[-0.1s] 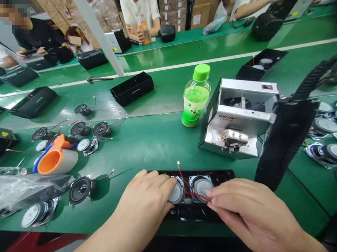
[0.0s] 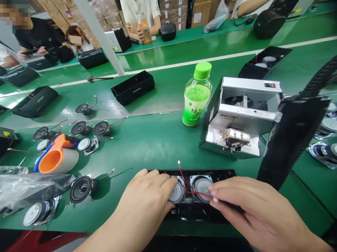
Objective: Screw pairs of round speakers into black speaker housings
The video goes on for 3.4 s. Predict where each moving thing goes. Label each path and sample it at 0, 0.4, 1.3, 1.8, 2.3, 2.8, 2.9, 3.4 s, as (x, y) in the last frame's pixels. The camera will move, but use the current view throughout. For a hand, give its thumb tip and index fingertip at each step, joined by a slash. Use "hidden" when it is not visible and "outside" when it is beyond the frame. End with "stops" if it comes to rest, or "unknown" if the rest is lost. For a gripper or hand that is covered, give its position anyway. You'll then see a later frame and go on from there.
black electric screwdriver: (290, 142) (290, 142) (290, 142) (290, 142) (290, 142) (290, 142) (290, 142) (311, 145)
left hand: (167, 201)/(175, 188) (169, 203)/(177, 184) (168, 203)/(175, 186) (169, 202)/(175, 184) (167, 203)/(172, 184) (161, 200)/(170, 180) (165, 196)/(174, 179) (194, 195)/(199, 179)
right hand: (218, 202)/(214, 200) (210, 199)/(198, 189) (208, 197)/(199, 189) (209, 199)/(199, 190) (207, 200)/(200, 191) (255, 182)/(266, 165) (271, 169)/(334, 142) (311, 151)/(289, 135)

